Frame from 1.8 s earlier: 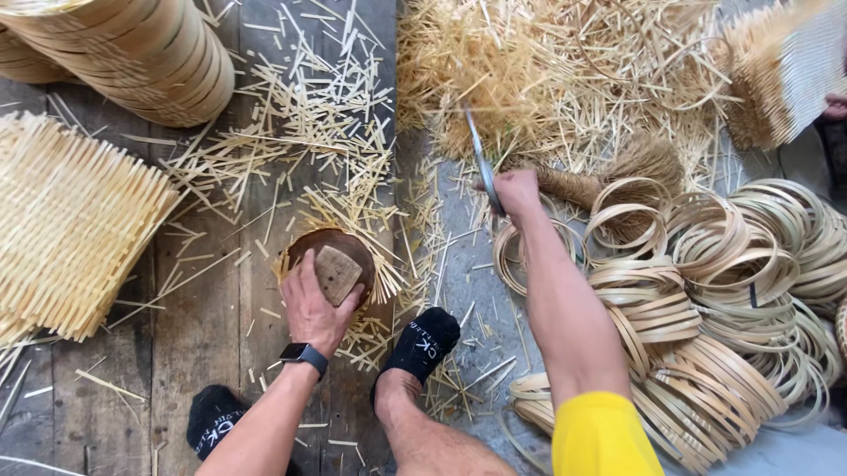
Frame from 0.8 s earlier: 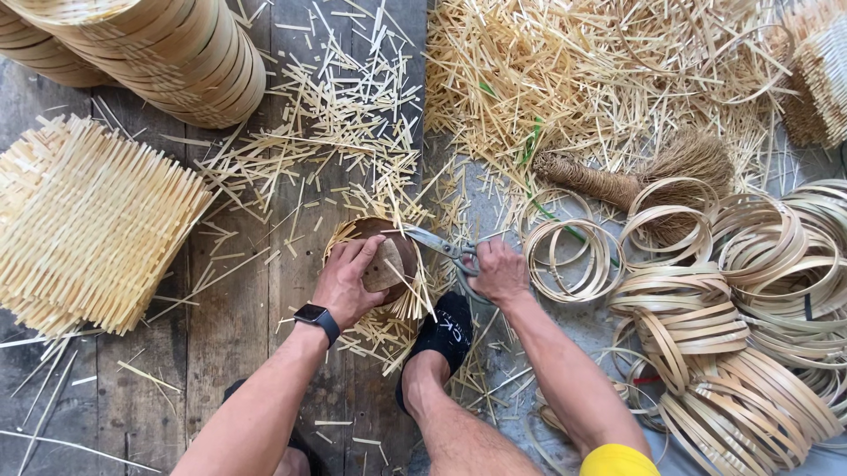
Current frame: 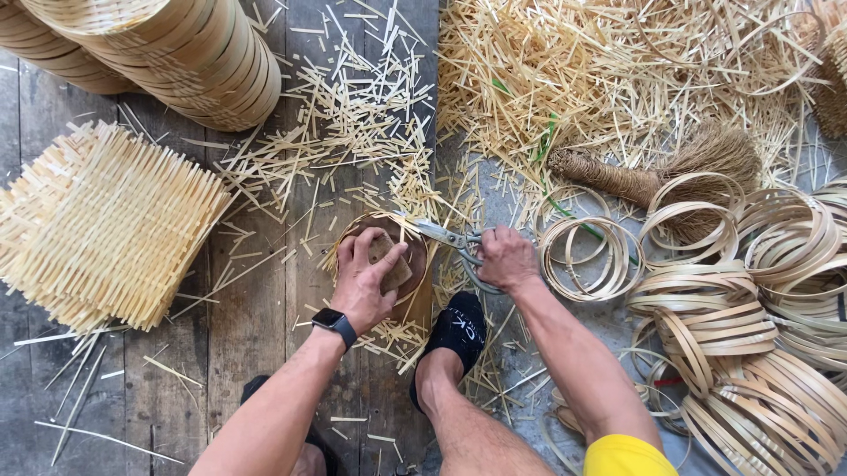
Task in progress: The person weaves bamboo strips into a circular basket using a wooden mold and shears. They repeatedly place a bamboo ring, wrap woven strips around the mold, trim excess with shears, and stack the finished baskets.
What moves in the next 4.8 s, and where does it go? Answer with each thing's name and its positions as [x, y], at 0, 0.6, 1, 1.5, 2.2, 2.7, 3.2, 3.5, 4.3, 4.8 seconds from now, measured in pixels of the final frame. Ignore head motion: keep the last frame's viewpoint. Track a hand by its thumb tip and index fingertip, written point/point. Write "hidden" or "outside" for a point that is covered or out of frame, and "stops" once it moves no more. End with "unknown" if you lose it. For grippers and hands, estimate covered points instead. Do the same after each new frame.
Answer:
metal shears: [454, 241] [447, 239] [448, 243] [446, 247] [452, 250] [450, 257] [460, 229] [501, 211] [499, 222] [499, 222]
round wooden mold with block handle: [385, 259] [385, 263] [382, 265] [383, 272] [382, 269] [374, 272] [377, 272] [377, 279] [384, 279] [386, 276]
round woven bamboo basket: [381, 259] [382, 263] [379, 265] [380, 271] [379, 269] [372, 272] [375, 273] [377, 276] [384, 276] [386, 279]
left hand: [388, 295]/[405, 247] [404, 283]/[374, 229] [394, 291]/[381, 234] [382, 303]/[410, 255] [394, 310]/[385, 242] [384, 315]/[407, 263] [387, 280]/[363, 221] [369, 235]/[361, 236] [346, 261]/[335, 256] [342, 272]/[343, 269]
right hand: [482, 245]/[492, 245] [462, 252]/[482, 239] [469, 255]/[487, 243] [458, 258]/[476, 244] [474, 251]/[481, 248] [471, 257]/[484, 254] [469, 251]/[487, 254] [476, 247]/[498, 226] [422, 285]/[431, 281] [427, 286]/[426, 282]

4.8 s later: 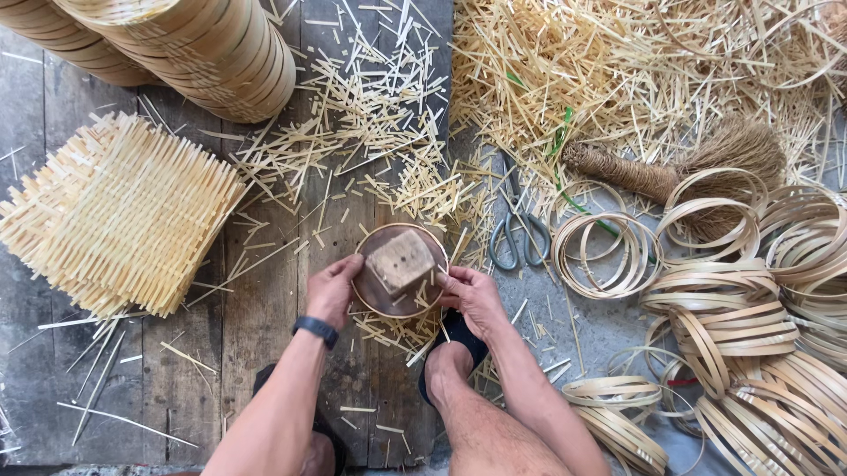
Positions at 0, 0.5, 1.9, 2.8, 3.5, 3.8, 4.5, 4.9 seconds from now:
round wooden mold with block handle: [400, 267] [391, 271] [411, 268] [432, 304] [429, 300] [428, 298] [386, 260] [370, 259]
round woven bamboo basket: [400, 270] [391, 271] [397, 252] [339, 250] outside outside outside outside
left hand: [357, 262]/[358, 259] [371, 287]/[374, 289] [379, 245]/[383, 233] [398, 276]/[373, 240] outside outside [354, 240]/[364, 239] [243, 221]/[189, 183]
right hand: [440, 277]/[439, 274] [422, 290]/[425, 293] [392, 299]/[430, 256] [449, 319]/[447, 281] [449, 314]/[446, 280] [450, 313]/[446, 279] [434, 254]/[404, 247] [411, 258]/[404, 256]

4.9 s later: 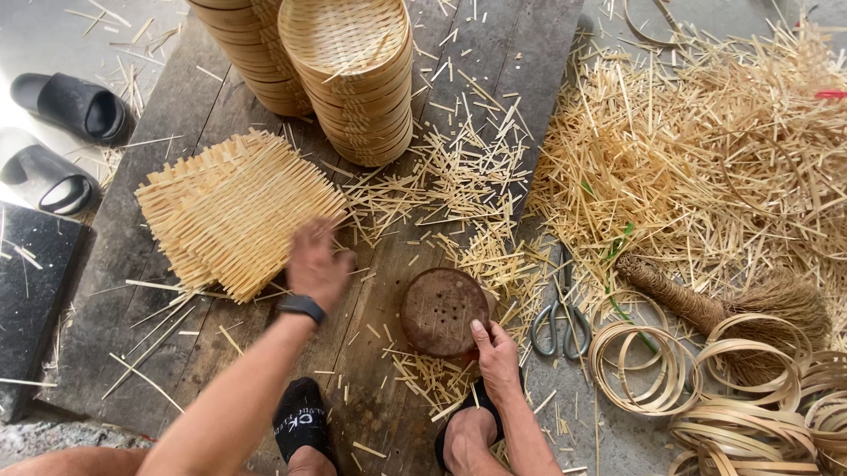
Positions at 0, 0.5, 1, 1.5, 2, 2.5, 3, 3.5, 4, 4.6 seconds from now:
square woven bamboo mat: [258, 218] [248, 213] [359, 196] [454, 312] [460, 308] [459, 301] [461, 300] [462, 301] [456, 305] [455, 306]
left hand: [350, 252]/[325, 213] [282, 258]/[262, 214] [328, 242]/[333, 233] [405, 308]/[388, 272] [436, 302]/[442, 270] [464, 326]/[514, 293] [463, 321]/[515, 303] [465, 320]/[515, 300] [413, 292]/[403, 274] [409, 292]/[403, 279]
right hand: [477, 323]/[468, 321] [482, 333]/[468, 337] [515, 322]/[492, 317] [498, 331]/[504, 322] [505, 333]/[527, 323] [488, 356]/[507, 346] [485, 350]/[506, 342] [486, 351]/[504, 342] [497, 320]/[503, 312] [496, 327]/[501, 322]

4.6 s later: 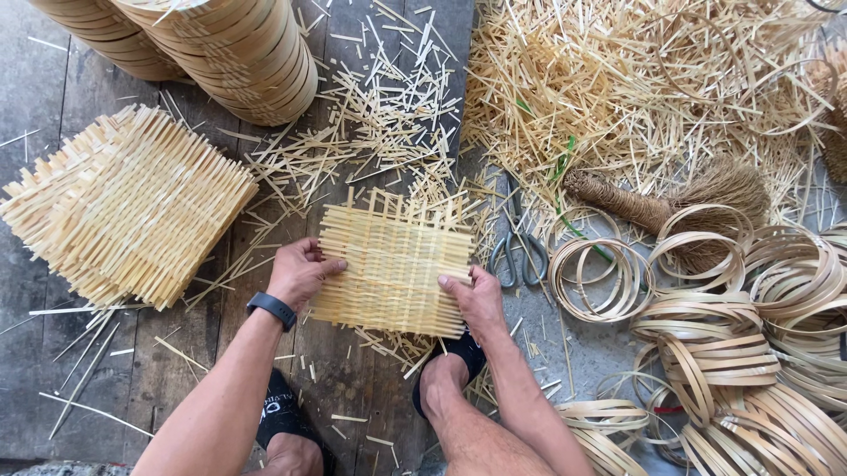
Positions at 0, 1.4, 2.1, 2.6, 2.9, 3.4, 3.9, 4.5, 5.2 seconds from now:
square woven bamboo mat: [393, 268] [396, 286] [403, 266] [395, 267] [399, 263] [436, 261] stops
thin bamboo ring: hidden hidden hidden hidden hidden [620, 283] [610, 278] [676, 312] [645, 316]
left hand: [341, 263]/[332, 248] [390, 266]/[377, 225] [366, 270]/[316, 232] [350, 275]/[342, 258] [345, 274]/[340, 261] [339, 258]/[309, 237] [322, 257]/[310, 245] [420, 266]/[413, 251] [610, 343]/[617, 329]
right hand: [440, 281]/[445, 273] [420, 269]/[410, 208] [442, 284]/[478, 254] [440, 277]/[445, 264] [439, 276]/[445, 263] [611, 298]/[617, 291] [582, 293]/[584, 292] [755, 306]/[740, 304] [626, 317]/[630, 296]

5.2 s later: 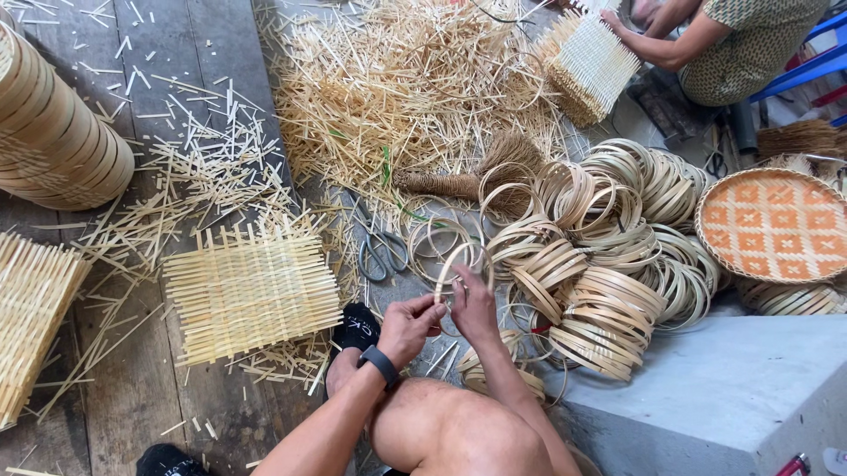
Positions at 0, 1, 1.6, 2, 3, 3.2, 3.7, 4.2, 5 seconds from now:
square woven bamboo mat: [251, 291] [251, 291] [251, 291] [251, 291] [251, 291] [251, 291] [251, 291] [251, 291] [234, 256]
thin bamboo ring: [463, 275] [299, 386] [236, 318] [240, 329] [267, 298] [267, 298] [269, 303] [269, 298] [270, 288]
left hand: [442, 305]/[446, 293] [164, 258]/[190, 338] [103, 273]/[129, 292] [142, 276]/[139, 314] [214, 308]/[206, 303] [216, 309]/[205, 301] [215, 315]/[208, 307] [216, 309]/[210, 304] [253, 247]/[258, 245]
right hand: [456, 283]/[453, 267] [224, 331]/[223, 310] [302, 236]/[283, 264] [284, 246]/[307, 282] [313, 281]/[316, 272] [313, 281]/[317, 273] [314, 284]/[318, 275] [313, 281]/[316, 276] [252, 337]/[235, 271]

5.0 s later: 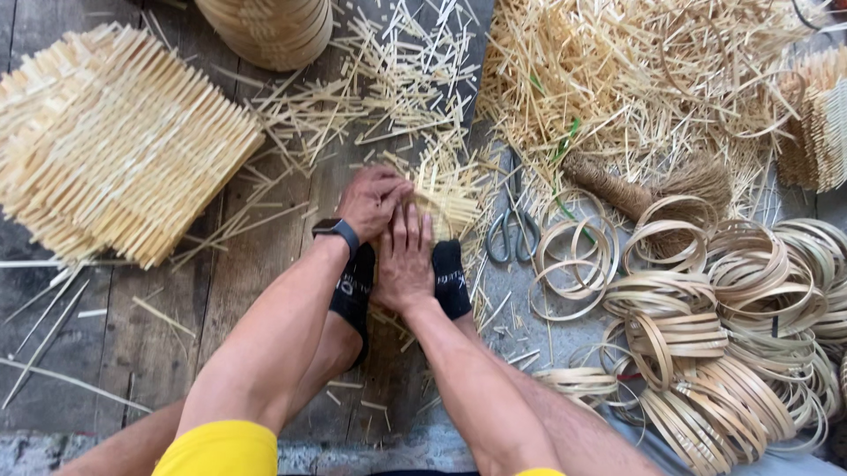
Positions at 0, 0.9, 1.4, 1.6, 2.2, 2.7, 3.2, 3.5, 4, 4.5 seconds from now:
metal shears: [512, 212] [512, 212] [512, 212] [512, 212] [507, 271] [465, 260] [470, 253] stops
round wooden mold with block handle: hidden hidden [387, 250] [387, 259] [408, 253] [414, 263] [412, 259] [415, 259] [410, 263] [405, 259]
square woven bamboo mat: [421, 212] [394, 240] [393, 253] [393, 257] [406, 253] [411, 263] [410, 257] [412, 258] [406, 263] [403, 259]
thin bamboo ring: [408, 234] [395, 241] [387, 256] [387, 260] [404, 255] [410, 265] [409, 259] [411, 260] [405, 264] [401, 260]
left hand: [407, 184]/[409, 182] [407, 205]/[398, 194] [369, 301]/[385, 293] [384, 288]/[367, 252] [422, 284]/[423, 222] [418, 299]/[414, 230] [429, 296]/[409, 226] [409, 292]/[414, 232] [392, 291]/[421, 239] [421, 293]/[393, 221]
right hand: [371, 273]/[388, 207] [462, 171]/[455, 175] [515, 272]/[519, 268] [488, 264]/[507, 249] [486, 300]/[497, 294] [484, 267]/[493, 265] [485, 259]/[495, 259] [475, 261]/[488, 256] [478, 262]/[489, 258] [481, 264]/[494, 259]

